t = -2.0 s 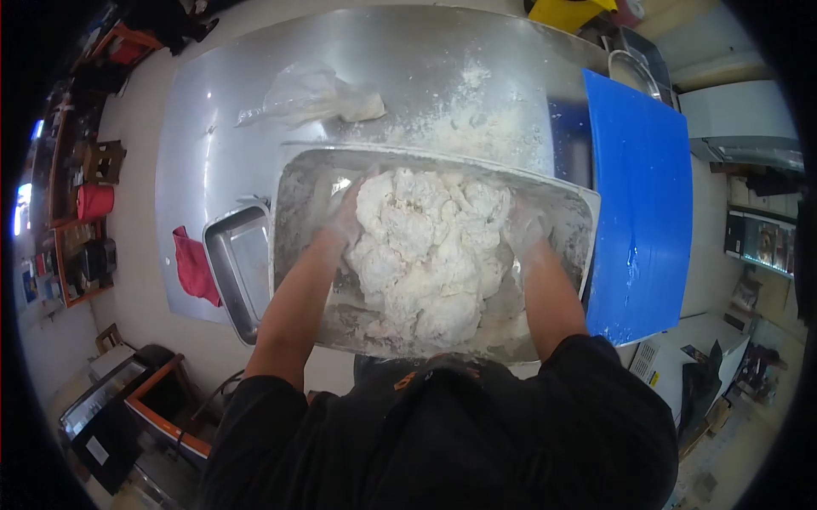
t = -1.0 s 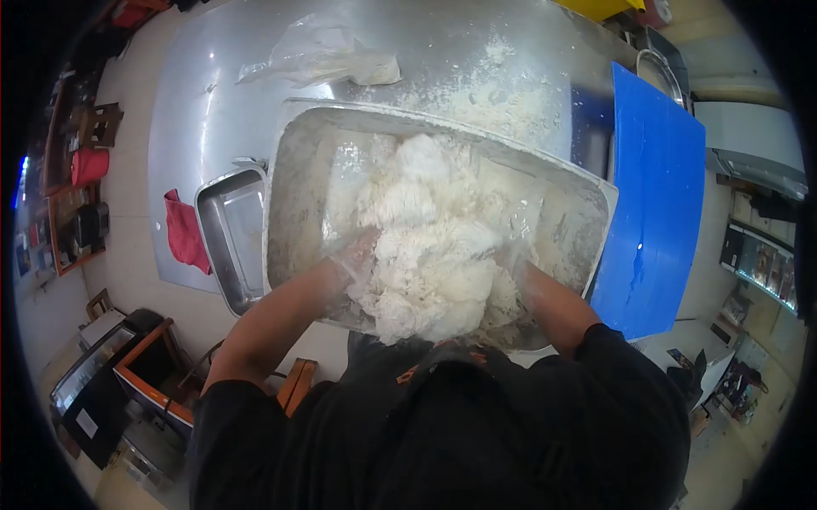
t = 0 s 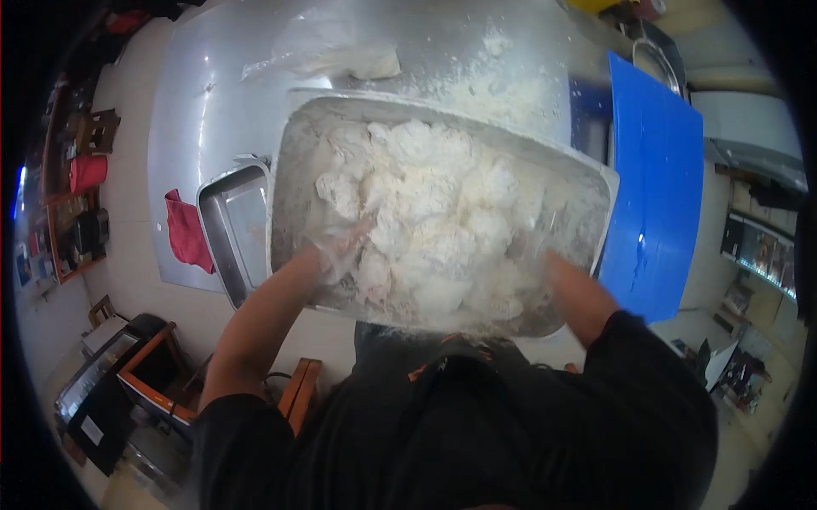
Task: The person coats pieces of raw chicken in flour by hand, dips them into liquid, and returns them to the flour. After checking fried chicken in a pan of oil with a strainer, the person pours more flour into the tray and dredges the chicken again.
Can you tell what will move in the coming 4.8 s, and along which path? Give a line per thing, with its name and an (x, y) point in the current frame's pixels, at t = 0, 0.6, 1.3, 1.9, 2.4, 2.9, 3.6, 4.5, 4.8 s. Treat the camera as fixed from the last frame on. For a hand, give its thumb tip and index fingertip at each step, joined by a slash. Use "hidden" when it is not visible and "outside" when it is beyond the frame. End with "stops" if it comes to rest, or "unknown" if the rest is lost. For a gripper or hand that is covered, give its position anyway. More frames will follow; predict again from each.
pile of flour-coated chicken pieces: (428, 219) (450, 238) (426, 221) (462, 241) (439, 216) (450, 228) (428, 246) (429, 225) (427, 222)
left hand: (381, 247)/(376, 231) (424, 291)/(420, 230) (388, 196)/(384, 200) (426, 286)/(441, 223) (364, 147)/(344, 132) (378, 168)/(410, 170) (370, 214)/(373, 223) (334, 145)/(331, 141) (358, 140)/(381, 141)
right hand: (492, 245)/(489, 231) (533, 253)/(497, 224) (484, 234)/(484, 226) (553, 266)/(510, 242) (538, 179)/(532, 165) (515, 208)/(509, 204) (478, 242)/(472, 229) (513, 211)/(506, 180) (489, 180)/(480, 165)

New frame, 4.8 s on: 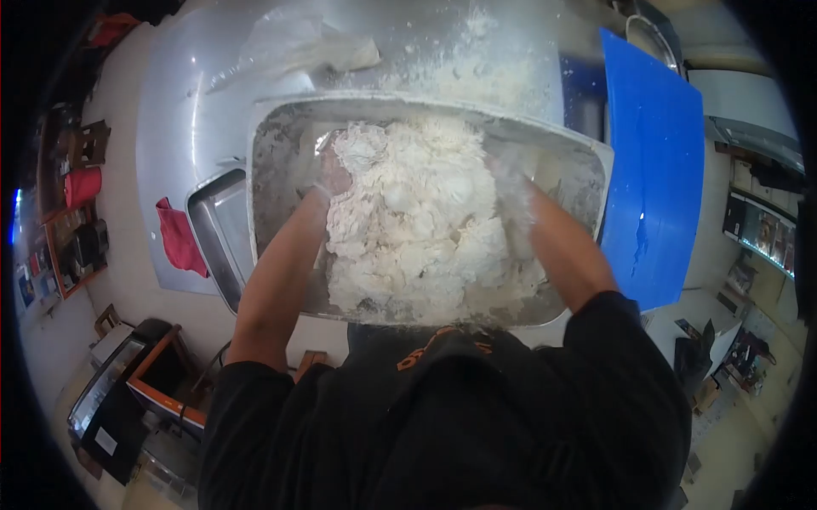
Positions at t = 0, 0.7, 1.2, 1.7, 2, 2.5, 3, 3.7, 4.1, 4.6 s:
pile of flour-coated chicken pieces: (415, 214) (418, 225) (419, 228) (423, 215) (425, 213) (439, 215) (435, 237) (418, 194) (423, 230) (418, 236)
left hand: (339, 134)/(363, 133) (366, 215)/(370, 221) (376, 220)/(390, 208) (333, 212)/(321, 194) (364, 220)/(378, 232) (365, 215)/(393, 200) (382, 273)/(369, 198) (367, 130)/(383, 122) (333, 166)/(326, 169) (350, 213)/(367, 221)
right hand: (478, 167)/(468, 152) (507, 234)/(498, 225) (455, 219)/(438, 200) (525, 197)/(519, 176) (483, 244)/(481, 225) (477, 248)/(467, 222) (477, 270)/(464, 216) (481, 155)/(475, 140) (522, 181)/(513, 166) (461, 224)/(454, 208)

